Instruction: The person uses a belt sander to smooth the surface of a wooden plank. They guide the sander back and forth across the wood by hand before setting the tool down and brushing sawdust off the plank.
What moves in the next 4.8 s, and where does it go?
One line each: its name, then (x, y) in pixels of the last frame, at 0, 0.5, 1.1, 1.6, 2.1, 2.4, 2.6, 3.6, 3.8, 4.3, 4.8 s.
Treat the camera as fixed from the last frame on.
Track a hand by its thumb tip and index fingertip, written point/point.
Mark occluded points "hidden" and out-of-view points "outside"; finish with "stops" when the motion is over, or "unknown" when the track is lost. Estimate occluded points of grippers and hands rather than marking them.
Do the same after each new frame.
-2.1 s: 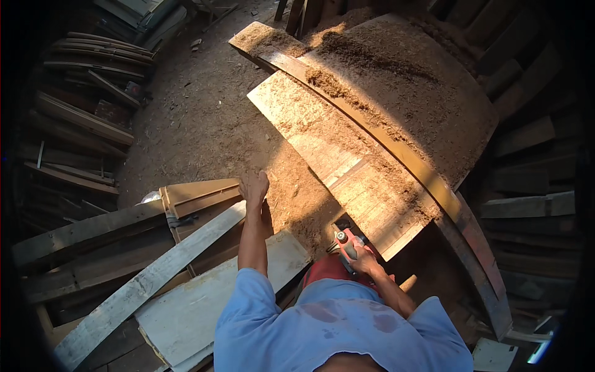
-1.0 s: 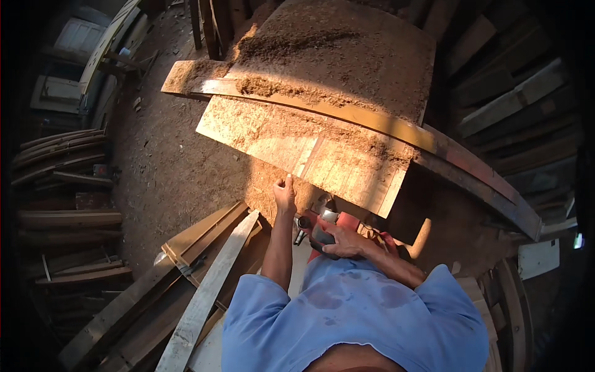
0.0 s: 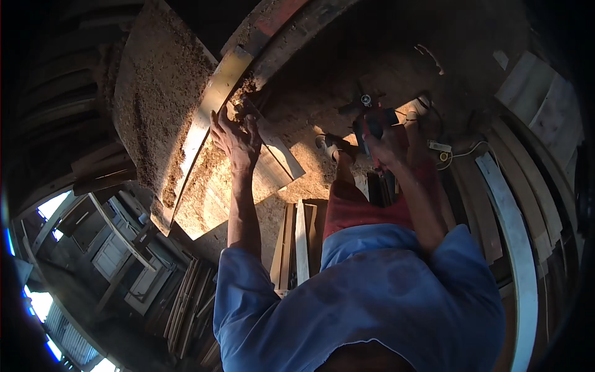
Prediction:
red and black electric planer (sander): (374, 127) (401, 112) (422, 109) (423, 104) (405, 98) (382, 109) (351, 126) (274, 193) (261, 205) (220, 227) (206, 221)
left hand: (256, 116)/(228, 106) (234, 120)/(211, 110) (216, 133)/(194, 119) (210, 153)/(193, 133) (227, 128)/(202, 117) (236, 122)/(209, 111) (244, 118)/(214, 108) (232, 234)/(237, 232) (290, 226)/(298, 225) (243, 223)/(244, 227) (221, 220)/(222, 221)
right hand: (367, 135)/(375, 111) (392, 112)/(406, 100) (416, 106)/(420, 101) (421, 98)/(423, 96) (397, 99)/(408, 91) (377, 120)/(387, 106) (355, 136)/(361, 128) (279, 205)/(283, 188) (269, 218)/(270, 207) (218, 248)/(220, 234) (206, 234)/(207, 224)

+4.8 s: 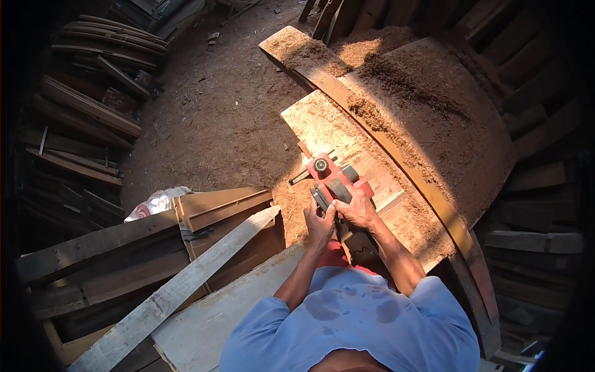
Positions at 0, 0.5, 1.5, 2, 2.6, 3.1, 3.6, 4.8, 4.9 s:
red and black electric planer (sander): (334, 184) (291, 126) (309, 149) (293, 129) (316, 160) (282, 114) (339, 193) (300, 136) (312, 154)
left hand: (333, 204)/(322, 194) (290, 141)/(285, 136) (305, 164)/(298, 156) (292, 146)/(284, 139) (313, 177)/(301, 168) (277, 131)/(275, 128) (334, 211)/(319, 200) (295, 152)/(291, 146) (307, 172)/(300, 165)
right hand: (335, 202)/(336, 192) (289, 136)/(294, 132) (305, 163)/(310, 158) (291, 141)/(297, 135) (312, 173)/(315, 165) (277, 125)/(284, 114) (336, 209)/(338, 197) (297, 148)/(304, 145) (311, 168)/(315, 162)

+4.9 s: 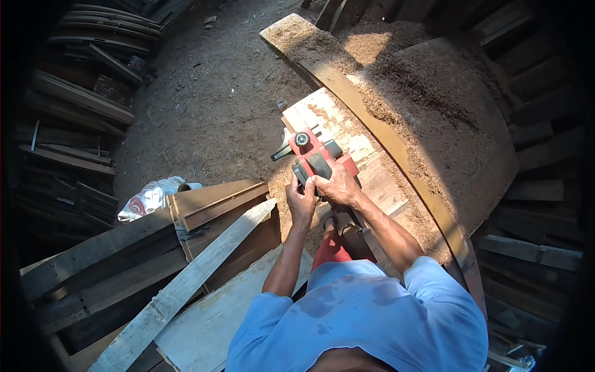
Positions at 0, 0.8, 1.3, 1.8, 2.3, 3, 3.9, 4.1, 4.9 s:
red and black electric planer (sander): (316, 161) (307, 149) (296, 132) (300, 139) (319, 132) (333, 177) (300, 129) (286, 114) (330, 184)
left hand: (310, 179)/(302, 170) (300, 164)/(296, 157) (290, 150)/(286, 143) (298, 155)/(291, 148) (291, 150)/(291, 151) (320, 219)/(315, 215) (298, 147)/(290, 139) (284, 133)/(277, 128) (328, 203)/(309, 190)
right hand: (315, 179)/(319, 170) (302, 165)/(309, 160) (291, 149)/(299, 136) (297, 153)/(300, 147) (336, 135)/(337, 130) (340, 194)/(342, 183) (297, 143)/(302, 140) (281, 128)/(288, 122) (327, 203)/(332, 194)

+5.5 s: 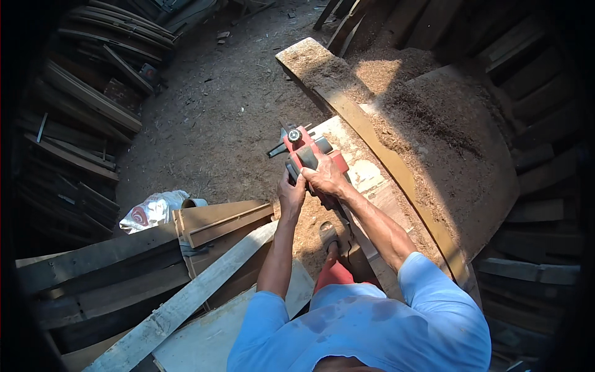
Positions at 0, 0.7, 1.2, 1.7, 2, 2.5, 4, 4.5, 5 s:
red and black electric planer (sander): (308, 155) (343, 216) (297, 135) (347, 221) (332, 195) (296, 136) (313, 167) (306, 148) (322, 178)
left hand: (305, 172)/(299, 164) (337, 234)/(324, 221) (291, 151)/(290, 147) (339, 235)/(327, 224) (323, 210)/(317, 204) (286, 150)/(290, 150) (306, 181)/(302, 176) (295, 165)/(291, 163) (312, 194)/(308, 187)
right hand: (306, 170)/(314, 162) (340, 235)/(343, 223) (292, 149)/(301, 145) (343, 237)/(345, 222) (327, 212)/(330, 203) (292, 149)/(300, 137) (309, 182)/(317, 177) (300, 166)/(307, 151) (316, 195)/(322, 187)

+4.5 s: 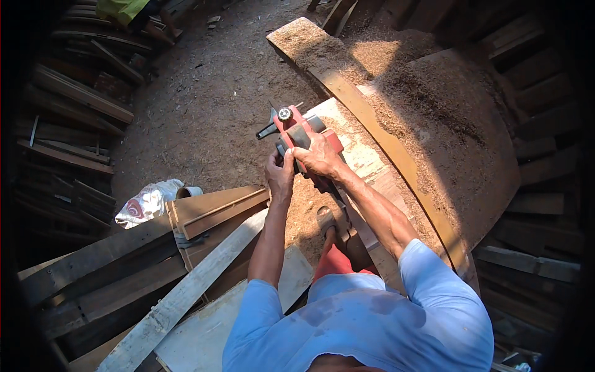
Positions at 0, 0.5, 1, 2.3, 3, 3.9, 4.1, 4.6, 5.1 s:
red and black electric planer (sander): (299, 135) (316, 166) (303, 139) (316, 158) (380, 267) (332, 189) (357, 228) (379, 273) (329, 185)
left hand: (288, 152)/(284, 150) (307, 182)/(302, 175) (296, 156)/(291, 152) (315, 171)/(304, 166) (370, 278)/(357, 267) (325, 202)/(320, 194) (348, 240)/(343, 233) (369, 282)/(363, 273) (320, 199)/(318, 194)
right hand: (293, 154)/(300, 137) (310, 184)/(317, 175) (300, 158)/(308, 146) (317, 174)/(317, 164) (379, 289)/(378, 273) (331, 207)/(334, 202) (356, 249)/(357, 237) (378, 295)/(380, 279) (325, 206)/(331, 198)

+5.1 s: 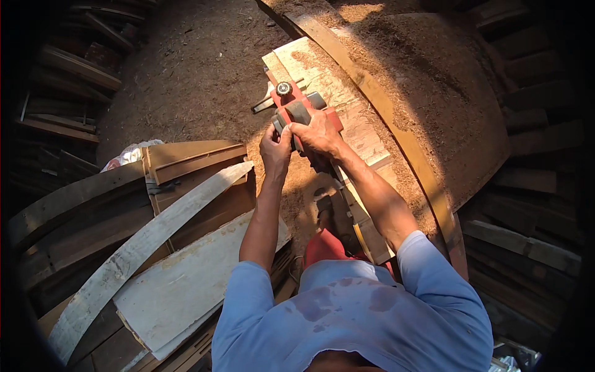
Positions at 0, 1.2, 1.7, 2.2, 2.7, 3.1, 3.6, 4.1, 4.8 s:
red and black electric planer (sander): (298, 112) (361, 229) (314, 127) (348, 203) (348, 205) (305, 115) (319, 145) (368, 255) (321, 150)
left hand: (289, 127)/(288, 124) (351, 241)/(338, 230) (294, 142)/(298, 140) (336, 218)/(326, 207) (339, 219)/(327, 208) (294, 131)/(290, 128) (308, 157)/(304, 152) (360, 266)/(343, 254) (310, 165)/(308, 161)
right hand: (292, 128)/(299, 125) (358, 250)/(360, 242) (309, 146)/(311, 140) (345, 225)/(350, 214) (344, 225)/(346, 214) (299, 133)/(304, 128) (314, 161)/(316, 152) (366, 276)/(369, 260) (318, 172)/(321, 171)

